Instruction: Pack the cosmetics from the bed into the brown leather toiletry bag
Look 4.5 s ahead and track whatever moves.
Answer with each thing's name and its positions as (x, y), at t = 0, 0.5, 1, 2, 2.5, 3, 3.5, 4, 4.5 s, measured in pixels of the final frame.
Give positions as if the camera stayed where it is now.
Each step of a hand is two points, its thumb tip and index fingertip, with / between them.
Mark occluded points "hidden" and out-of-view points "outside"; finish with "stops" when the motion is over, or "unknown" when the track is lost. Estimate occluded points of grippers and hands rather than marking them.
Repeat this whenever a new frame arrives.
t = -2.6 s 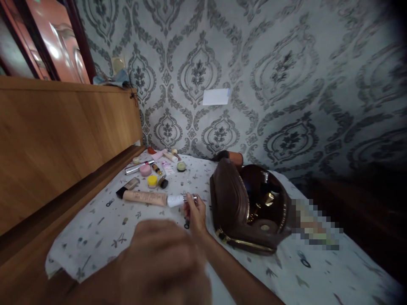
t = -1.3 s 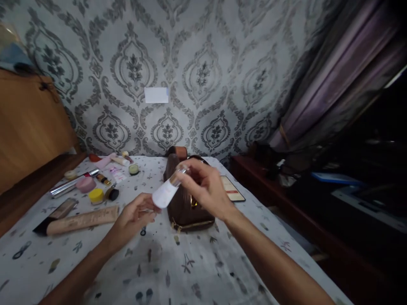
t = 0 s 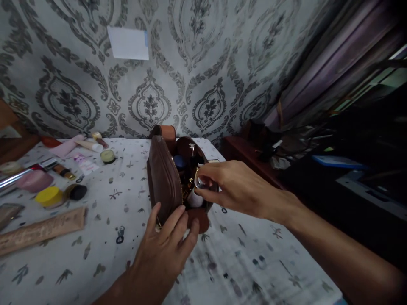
left hand: (186, 236)/(197, 223) (187, 239)/(197, 221) (187, 239)/(196, 221) (187, 241)/(195, 221) (185, 242)/(196, 219) (183, 241)/(195, 218) (186, 245)/(196, 221) stops
right hand: (200, 186)/(204, 187) (202, 196)/(202, 192) (200, 196)/(202, 191) (204, 192)/(199, 195) (202, 194)/(196, 195) (205, 180)/(198, 183) (197, 192)/(195, 194) stops

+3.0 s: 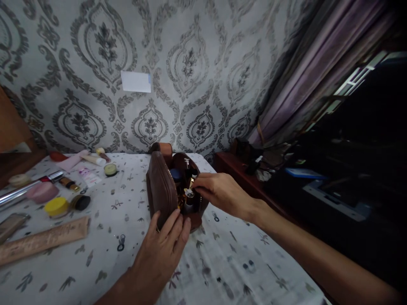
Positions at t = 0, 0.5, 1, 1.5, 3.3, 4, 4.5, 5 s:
right hand: (197, 188)/(192, 190) (191, 198)/(189, 200) (191, 198)/(190, 200) (190, 196)/(188, 199) (190, 230)/(184, 234) (78, 284)/(72, 301) (56, 252)/(66, 257) (65, 246)/(71, 253)

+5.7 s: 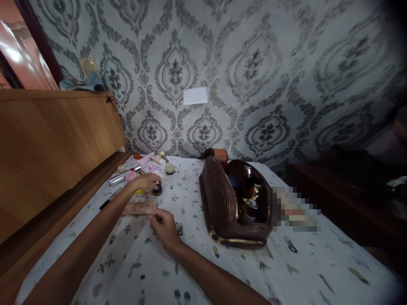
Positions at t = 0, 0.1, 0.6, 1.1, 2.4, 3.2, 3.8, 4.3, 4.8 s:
amber bottle with gold cap: hidden hidden hidden (150, 171) (169, 212) stops
left hand: (156, 187)/(160, 185) (153, 181)/(157, 179) (151, 179)/(151, 180) (151, 168)/(148, 167) (161, 202)/(161, 207) (163, 209)/(165, 198) (163, 209)/(165, 203) (164, 209)/(166, 203) (164, 209)/(166, 199)
right hand: (149, 216)/(151, 224) (148, 215)/(151, 224) (149, 216)/(151, 223) (163, 198)/(159, 205) (169, 222)/(172, 213) (173, 216)/(172, 214) stops

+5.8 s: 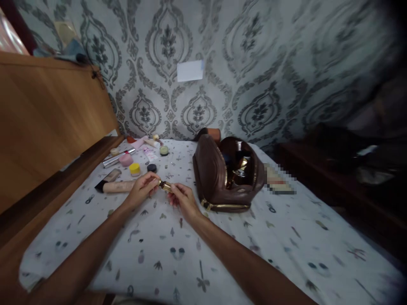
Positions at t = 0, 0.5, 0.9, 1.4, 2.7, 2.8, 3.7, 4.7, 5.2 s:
amber bottle with gold cap: (164, 185) (165, 186) (166, 185) (165, 185) (172, 194) (174, 192) (244, 126) (232, 152) hidden
left hand: (159, 180)/(159, 181) (166, 182)/(165, 182) (166, 182)/(165, 182) (166, 184)/(166, 184) (172, 202)/(173, 197) (173, 201)/(174, 196) (209, 172)/(231, 161) (211, 168)/(223, 166) (210, 168)/(224, 167)
right hand: (171, 184)/(168, 190) (172, 185)/(166, 193) (172, 188)/(167, 193) (167, 188)/(166, 193) (166, 192)/(166, 188) (171, 189)/(169, 185) (253, 107)/(250, 112) (232, 150)/(230, 151) (230, 156)/(228, 159)

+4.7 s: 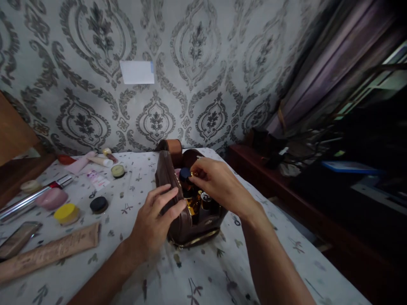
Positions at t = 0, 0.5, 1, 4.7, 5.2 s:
left hand: (171, 207)/(185, 202) (170, 208)/(186, 204) (169, 208)/(187, 203) (141, 205)/(153, 195) (169, 280)/(158, 265)
right hand: (193, 175)/(191, 177) (192, 180)/(190, 181) (194, 178)/(191, 178) (96, 298)/outside outside/(45, 297)

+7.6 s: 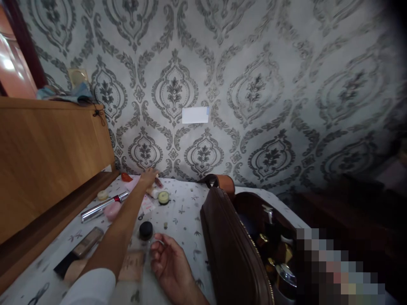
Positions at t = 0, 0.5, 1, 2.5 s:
left hand: (158, 179)/(158, 173) (151, 180)/(150, 176) (151, 180)/(149, 175) (157, 176)/(156, 174)

